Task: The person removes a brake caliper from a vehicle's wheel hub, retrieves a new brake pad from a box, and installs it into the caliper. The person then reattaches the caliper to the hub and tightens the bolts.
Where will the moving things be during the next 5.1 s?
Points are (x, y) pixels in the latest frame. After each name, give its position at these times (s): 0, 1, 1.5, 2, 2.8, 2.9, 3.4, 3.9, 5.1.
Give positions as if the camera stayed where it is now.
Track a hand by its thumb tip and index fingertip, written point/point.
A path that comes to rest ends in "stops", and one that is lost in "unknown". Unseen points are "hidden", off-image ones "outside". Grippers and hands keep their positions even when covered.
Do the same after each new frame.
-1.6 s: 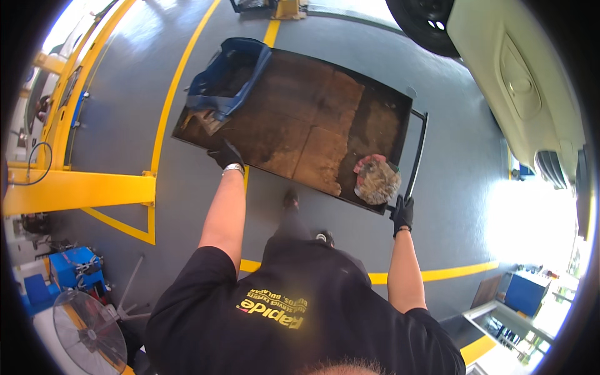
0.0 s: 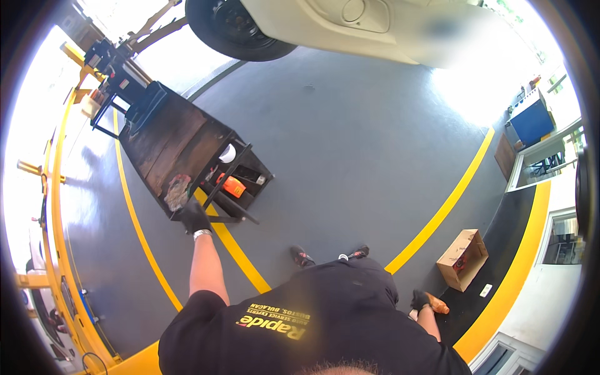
black rolling utility cart: (183, 155) (168, 194) (168, 194) (168, 194) (168, 194) (168, 194) hidden hidden hidden
left hand: (193, 207)/(186, 210) (444, 125)/(440, 119) (535, 77)/(537, 73) (521, 48)/(522, 45) (471, 11)/(470, 9) (461, 11)/(459, 8) (430, 1)/(427, 1) (443, 3)/(439, 1) outside
right hand: (410, 303)/(414, 294) (466, 181)/(466, 182) (472, 203)/(472, 203) (502, 126)/(502, 126) (479, 60)/(479, 61) (472, 39)/(472, 40) (450, 6)/(458, 15) (453, 8)/(455, 12) (451, 8)/(451, 11)

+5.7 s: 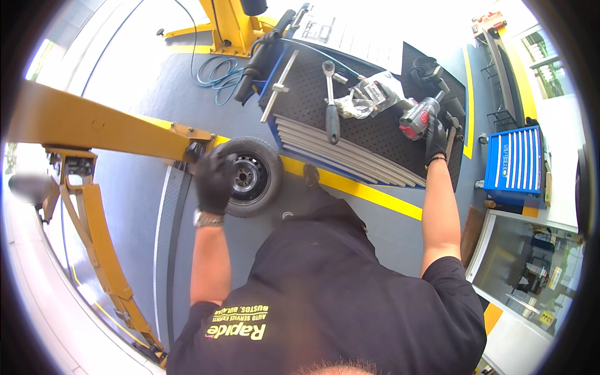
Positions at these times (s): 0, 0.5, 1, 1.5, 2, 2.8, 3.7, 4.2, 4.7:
metal caliper slide pin: (336, 103) (336, 103) (336, 103) (336, 103) (348, 95) (374, 77) (358, 176) (362, 206) (326, 279)
small plastic bag of grease: (353, 106) (353, 106) (353, 106) (353, 106) (353, 106) (372, 106) (368, 148) (343, 174) (371, 170)
clear plastic parts wrapper: (382, 91) (383, 100) (391, 100) stops
left hand: (224, 163)/(217, 153) (385, 99)/(386, 89) (388, 108)/(390, 102) (405, 114)/(390, 106) (380, 92)/(366, 82) (374, 82)/(373, 82) (350, 190)/(352, 182) (355, 229)/(360, 229) (329, 294)/(334, 291)
right hand: (431, 111)/(426, 117) (416, 112)/(422, 118) (423, 111)/(427, 117) (429, 115)/(431, 120) (415, 114)/(431, 118) (380, 118)/(379, 109) (380, 166)/(362, 154) (374, 189)/(368, 178) (385, 165)/(381, 161)

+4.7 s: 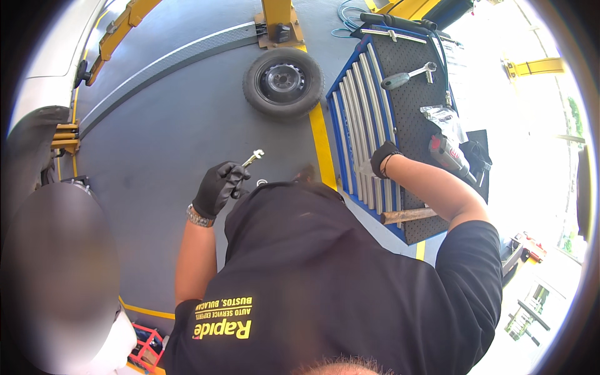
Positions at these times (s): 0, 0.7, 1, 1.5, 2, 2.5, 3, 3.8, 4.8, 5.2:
metal caliper slide pin: (252, 158) (172, 214) (169, 210) (172, 201) (131, 208) (118, 242) (105, 227) (104, 224) (100, 231) (105, 221)
small plastic bag of grease: (367, 167) (331, 107) hidden hidden hidden hidden hidden hidden hidden hidden
blue drawer of hand tools: (380, 131) (361, 139) (362, 137) (362, 137) (347, 77) (368, 75) hidden hidden hidden hidden
left hand: (239, 168)/(243, 176) (166, 223)/(175, 227) (164, 219)/(171, 223) (167, 211)/(173, 210) (119, 221)/(118, 209) (122, 243)/(117, 237) (105, 235)/(101, 229) (103, 232)/(101, 226) (85, 237)/(89, 218) (91, 228)/(89, 214)
right hand: (382, 171)/(382, 168) (327, 124)/(330, 126) (365, 82)/(376, 77) (349, 73)/(364, 76) (311, 77)/(322, 64) (326, 108)/(330, 103) (258, 131)/(258, 124) (303, 182)/(312, 178) (293, 180)/(303, 178) (275, 176)/(284, 172)

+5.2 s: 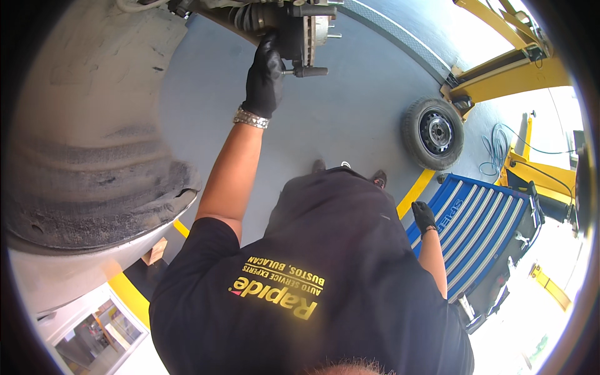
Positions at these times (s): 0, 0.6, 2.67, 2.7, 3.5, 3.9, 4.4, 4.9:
metal caliper slide pin: (289, 71) (279, 73) (285, 74) (285, 74) (283, 72) (282, 72) (244, 49) (264, 20)
left hand: (269, 55)/(269, 38) (227, 55)/(240, 37) (265, 66)/(320, 62) (266, 65)/(320, 62) (262, 69)/(312, 57) (277, 73)/(284, 65) (221, 61)/(221, 46) (234, 27)/(235, 12)
right hand: (413, 204)/(415, 205) (412, 190)/(413, 193) (293, 92)/(323, 55) (293, 93)/(324, 55) (303, 101)/(324, 53) (316, 112)/(337, 75) (375, 133)/(385, 111) (377, 139)/(385, 118)

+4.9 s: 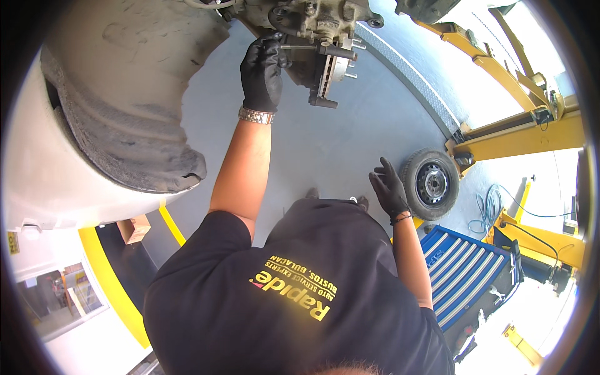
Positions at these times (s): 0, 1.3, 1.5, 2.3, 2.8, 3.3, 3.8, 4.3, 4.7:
metal caliper slide pin: (297, 47) (306, 47) (305, 46) (308, 48) (313, 48) hidden hidden hidden hidden
left hand: (271, 46)/(275, 33) (362, 63)/(301, 35) (360, 61)/(292, 30) (298, 48)/(299, 47) (304, 40)/(300, 34) (287, 37)/(284, 26) (266, 31)/(267, 30) (265, 28)/(265, 32) (277, 30)/(275, 35)
right hand: (371, 175)/(382, 159) (358, 187)/(371, 169) (359, 187)/(371, 168) (358, 188)/(368, 171) (361, 195)/(372, 180) (398, 216)/(409, 211) (414, 264)/(412, 271) (495, 283)/(487, 292) (497, 292)/(492, 294)

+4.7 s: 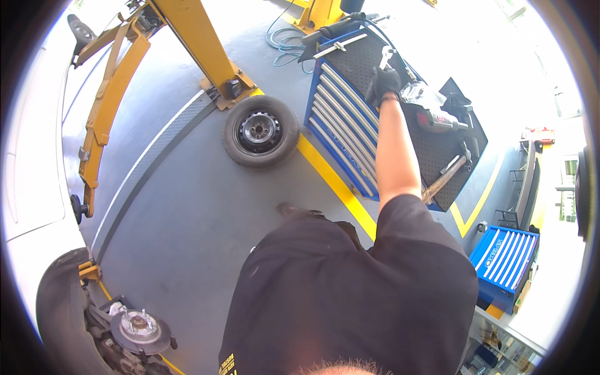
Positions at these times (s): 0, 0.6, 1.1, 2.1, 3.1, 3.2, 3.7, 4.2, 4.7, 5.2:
ratchet wrench with grey handle: (383, 62) (385, 75) (396, 88) (396, 88) hidden hidden hidden hidden hidden hidden
blue drawer of sockets: hidden hidden (360, 135) (342, 146) (317, 112) (317, 113) (316, 120) hidden hidden hidden
left hand: (136, 344)/(139, 341) (144, 362)/(148, 359) (145, 368)/(154, 371) (149, 370)/(156, 371) (148, 352)/(150, 351) (143, 355)/(148, 350) (185, 324)/(183, 325) (159, 359)/(149, 358) (146, 348)/(142, 345) (147, 351)/(141, 352)
right hand: (373, 67)/(378, 71) (380, 78)/(390, 76) (368, 143)/(366, 138) (302, 109)/(302, 106) (298, 129)/(299, 130) (301, 148)/(304, 148) (257, 175)/(252, 172) (176, 353)/(163, 356) (192, 319)/(180, 317) (194, 303)/(185, 299)

